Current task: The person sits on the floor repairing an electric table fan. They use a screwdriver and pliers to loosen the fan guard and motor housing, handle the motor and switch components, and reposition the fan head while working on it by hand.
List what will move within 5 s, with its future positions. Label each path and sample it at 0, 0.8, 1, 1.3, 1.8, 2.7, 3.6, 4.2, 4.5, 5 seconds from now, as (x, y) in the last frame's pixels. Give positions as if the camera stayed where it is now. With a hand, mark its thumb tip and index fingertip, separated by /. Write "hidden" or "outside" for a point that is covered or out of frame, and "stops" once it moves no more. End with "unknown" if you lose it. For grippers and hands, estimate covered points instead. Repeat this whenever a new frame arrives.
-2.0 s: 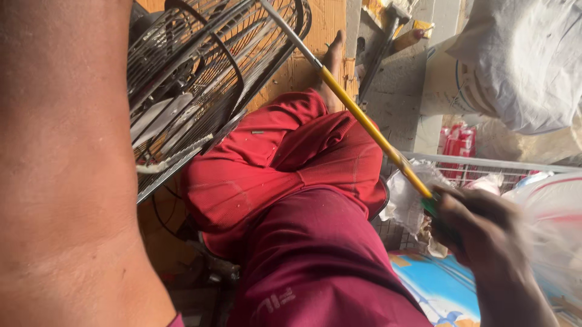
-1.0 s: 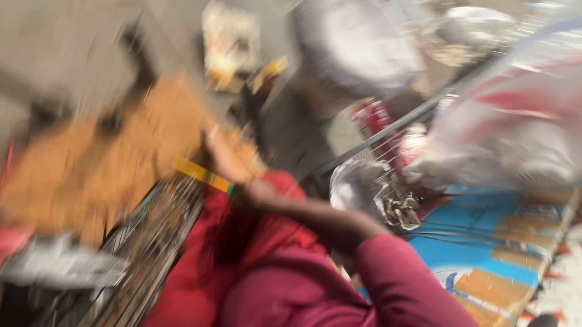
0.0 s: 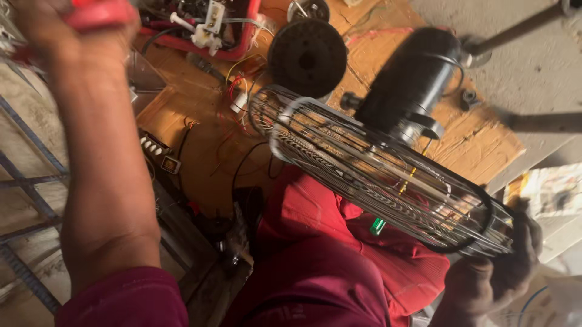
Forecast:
black fan head with wire guard: (382, 150) (369, 146) (369, 150) (376, 172) (367, 181) stops
red-handled pliers: (98, 15) outside stops
white plastic gearbox with shaft: (207, 27) (207, 27) (207, 27) (207, 27) (207, 27) (214, 38) (451, 161) (438, 171) (432, 163) (438, 165)
left hand: (49, 1)/outside (185, 33)/(186, 37) (225, 57)/(226, 64) (269, 90)/(286, 100) (220, 54)/(217, 65) (218, 70)/(205, 32) (464, 93)/(476, 129) (456, 109)/(444, 123) (455, 111)/(442, 120) (454, 105)/(441, 113)
right hand: (482, 269)/(517, 220) (490, 257)/(529, 243) (508, 269)/(516, 247) (525, 323)/(504, 285) (489, 312)/(479, 301) (492, 278)/(496, 261) (499, 192)/(510, 167) (493, 213)/(481, 190) (494, 197)/(453, 205) (480, 209)/(478, 196)

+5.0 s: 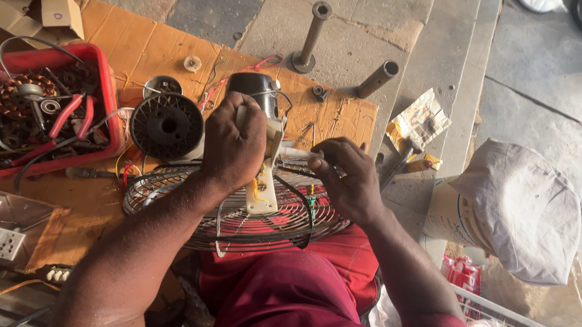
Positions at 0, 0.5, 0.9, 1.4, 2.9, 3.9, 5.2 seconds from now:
white plastic gearbox with shaft: (271, 148) (271, 148) (267, 145) (256, 142) (259, 138) (258, 140) (286, 127)
left hand: (255, 105)/(257, 114) (254, 105)/(257, 115) (250, 88)/(258, 107) (232, 75)/(255, 107) (239, 84)/(254, 109) (245, 96)/(253, 113) (272, 56)/(283, 85)
right hand: (314, 161)/(317, 153) (321, 141)/(316, 173) (324, 135)/(316, 159) (308, 138)/(300, 165) (290, 159)/(303, 164) (284, 164)/(292, 148) (322, 175)/(328, 168)

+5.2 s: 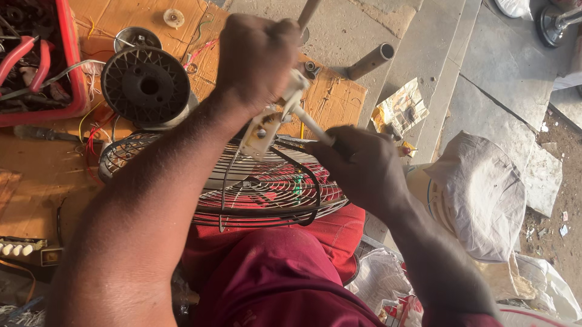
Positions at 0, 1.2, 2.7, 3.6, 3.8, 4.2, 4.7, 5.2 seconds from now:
white plastic gearbox with shaft: (286, 98) (306, 90) (310, 88) (294, 81) (294, 73) (279, 62) (264, 59) (263, 71)
left hand: (281, 16)/(287, 51) (297, 14)/(296, 63) (330, 27)/(311, 62) (284, 14)/(280, 46) (289, 22)/(278, 50) (256, 10)/(267, 20) outside/(268, 20) (259, 19)/(264, 25)
right hand: (320, 151)/(326, 145) (348, 106)/(352, 78) (350, 104)/(346, 96) (329, 113)/(339, 108) (322, 114)/(331, 108) (306, 115)/(315, 104) (285, 122)/(295, 109) (277, 121)/(290, 101)

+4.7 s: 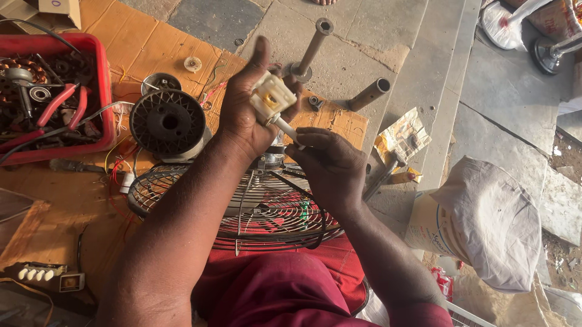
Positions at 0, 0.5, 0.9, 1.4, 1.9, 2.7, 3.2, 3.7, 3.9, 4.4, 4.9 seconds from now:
red-handled pliers: (71, 97) (71, 97) (71, 97) (71, 97) hidden hidden hidden hidden (68, 151) (228, 139) (269, 160)
white plastic gearbox with shaft: (272, 100) (271, 109) (267, 114) (275, 99) (313, 91) (272, 143) (268, 142) (260, 138) (276, 129) (295, 117) (315, 112)
left hand: (257, 46)/(275, 68) (267, 67)/(272, 72) (263, 50)/(271, 70) (219, 29)/(284, 53) (63, 124)/(60, 135) (121, 112)/(115, 108) unknown
right hand: (291, 153)/(300, 141) (284, 152)/(295, 134) (280, 158)/(290, 141) (292, 155)/(295, 136) (350, 129)/(336, 132) (317, 183)/(305, 180) (308, 181)/(292, 180) (297, 181)/(290, 171) (304, 178)/(306, 164) (312, 170)/(322, 155) (317, 165)/(329, 153)

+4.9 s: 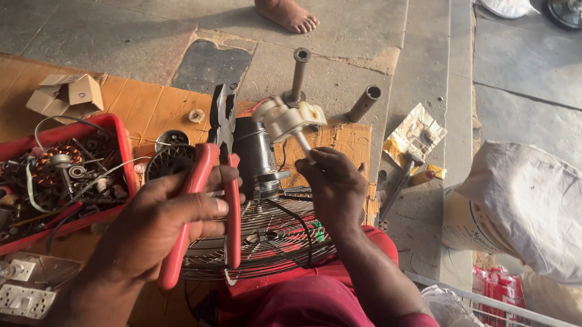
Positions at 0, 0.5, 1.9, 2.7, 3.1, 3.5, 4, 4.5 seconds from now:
red-handled pliers: (218, 163) (236, 169) (223, 179) (217, 184) (213, 183) (214, 186) (222, 197) (219, 201)
white plastic gearbox with shaft: (288, 121) (287, 119) (266, 128) (260, 136) (266, 134) (266, 140) (279, 155) (280, 157)
left hand: (219, 198)/(237, 166) (235, 206)/(251, 189) (221, 220)/(230, 205) (230, 222)/(231, 224) (212, 229)/(224, 220) (216, 233)/(222, 223) (219, 242)/(227, 224) (209, 249)/(196, 250)
right hand: (302, 168)/(311, 155) (303, 168)/(310, 154) (296, 177)/(299, 169) (294, 177)/(297, 169) (301, 171)/(306, 162) (301, 166)/(306, 147) (286, 179)/(287, 149) (299, 166)/(288, 163)

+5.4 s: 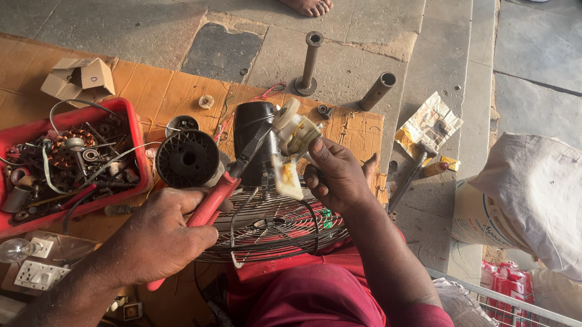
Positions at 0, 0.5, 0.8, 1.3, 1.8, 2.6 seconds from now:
red-handled pliers: (227, 183) (229, 186) (232, 189) (231, 191) (229, 191) (137, 153)
white plastic gearbox with shaft: (295, 136) (293, 139) (293, 140) (294, 139) (295, 140) (310, 113)
left hand: (213, 234)/(220, 220) (214, 236)/(207, 224) (214, 235)/(222, 219) (223, 242)/(232, 202) (218, 243)/(236, 206) (150, 186)/(155, 145)
right hand: (322, 140)/(300, 149) (320, 142)/(301, 150) (318, 145)/(299, 153) (319, 146)/(301, 151) (315, 146)/(301, 151) (331, 115)/(322, 123)

